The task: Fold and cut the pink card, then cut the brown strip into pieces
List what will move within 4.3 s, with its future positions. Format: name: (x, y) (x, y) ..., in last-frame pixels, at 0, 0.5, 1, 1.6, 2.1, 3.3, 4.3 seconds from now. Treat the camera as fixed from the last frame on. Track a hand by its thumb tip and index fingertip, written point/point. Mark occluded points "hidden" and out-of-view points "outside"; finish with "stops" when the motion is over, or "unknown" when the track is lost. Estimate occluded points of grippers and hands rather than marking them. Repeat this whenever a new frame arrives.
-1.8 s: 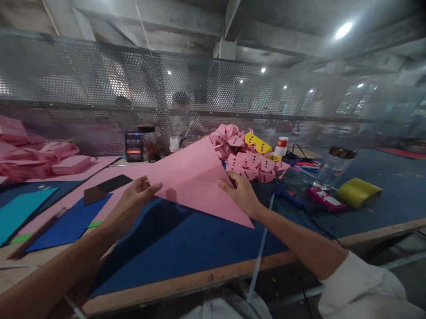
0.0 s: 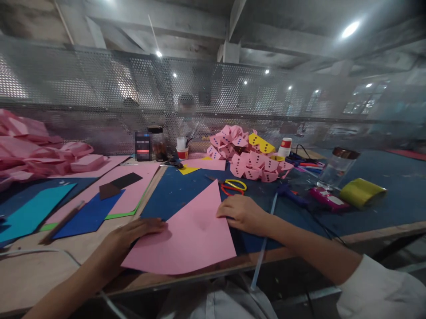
pink card sheet: (189, 237) (193, 231) (193, 229) (195, 216) (195, 216) (188, 215) (189, 213)
left hand: (152, 246)/(165, 230) (152, 237)/(165, 232) (155, 236)/(167, 231) (158, 232)/(158, 231) (156, 234)/(159, 233) (158, 232)/(157, 224) (158, 231)/(158, 223)

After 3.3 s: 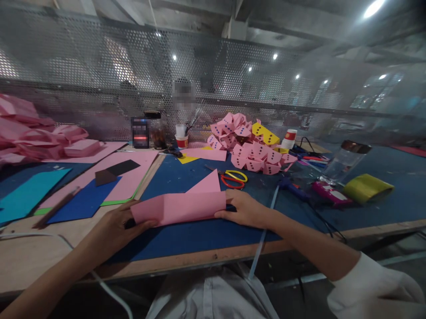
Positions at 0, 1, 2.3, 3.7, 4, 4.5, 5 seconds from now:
left hand: (155, 220)/(154, 212) (155, 219)/(156, 211) (158, 214)/(143, 219) (158, 215)/(142, 219) (158, 215)/(146, 213) (156, 214)/(160, 195) (156, 219)/(164, 212)
right hand: (218, 216)/(215, 210) (216, 213)/(223, 211) (216, 213)/(224, 211) stops

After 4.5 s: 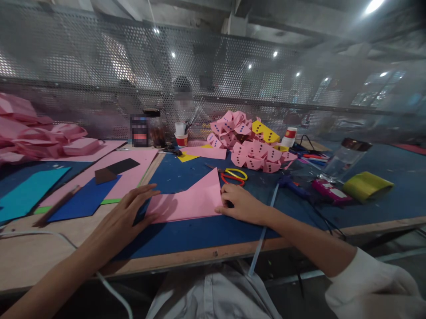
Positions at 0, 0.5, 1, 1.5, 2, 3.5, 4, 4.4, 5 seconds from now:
left hand: (156, 212)/(160, 193) (156, 217)/(164, 210) (159, 232)/(171, 212) (161, 241)/(173, 215) (170, 249)/(180, 218) (190, 265)/(192, 219) (196, 274)/(198, 219) (201, 275)/(199, 218) (206, 274)/(203, 217)

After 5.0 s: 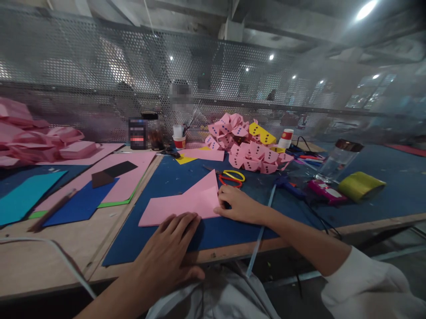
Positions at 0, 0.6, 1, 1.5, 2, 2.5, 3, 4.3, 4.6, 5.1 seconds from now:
pink card sheet: (187, 202) (187, 201) (187, 201) (188, 202) (187, 201) (187, 202) (188, 202) (194, 196) (194, 197) (195, 201)
left hand: (204, 276)/(201, 219) (205, 282)/(204, 220) (205, 279)/(205, 219) (201, 279)/(206, 219) (201, 276)/(204, 222) (202, 274)/(204, 221) (204, 276)/(206, 219) (203, 213)/(208, 202) (199, 214)/(205, 200) (188, 215)/(194, 200)
right hand: (216, 211)/(225, 209) (216, 211)/(225, 209) (216, 210)/(225, 209) (220, 196)/(222, 193) (208, 215)/(209, 212) (213, 215)/(211, 210) (225, 214)/(215, 210) (220, 212)/(215, 208) stops

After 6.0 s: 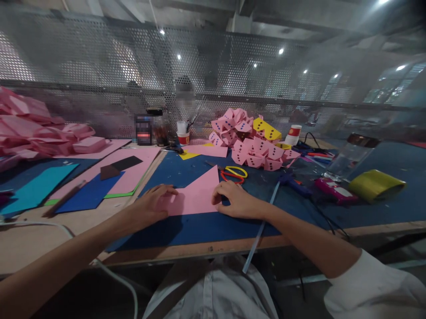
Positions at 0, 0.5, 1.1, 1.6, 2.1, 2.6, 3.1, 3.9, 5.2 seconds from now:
left hand: (167, 211)/(178, 194) (158, 211)/(170, 193) (152, 208)/(161, 189) (145, 211)/(160, 189) (144, 211)/(160, 195) (183, 207)/(189, 195) (191, 208)/(192, 195) stops
right hand: (221, 207)/(216, 204) (221, 207)/(216, 204) (221, 206)/(216, 204) (221, 206)/(216, 204) (221, 207)/(215, 205) (221, 207)/(216, 204) (205, 211)/(206, 205) (199, 211)/(201, 204) (227, 207)/(221, 204)

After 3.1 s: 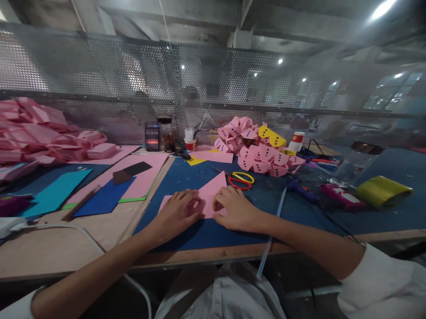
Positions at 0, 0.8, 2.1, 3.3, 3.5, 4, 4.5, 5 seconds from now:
left hand: (202, 213)/(203, 200) (203, 213)/(203, 200) (204, 214)/(202, 201) (195, 214)/(199, 201) (191, 213)/(196, 201) (189, 214)/(191, 200) (195, 214)/(195, 198) (186, 214)/(187, 198)
right hand: (216, 216)/(217, 210) (210, 216)/(211, 209) (237, 212)/(231, 209) (228, 213)/(228, 209) stops

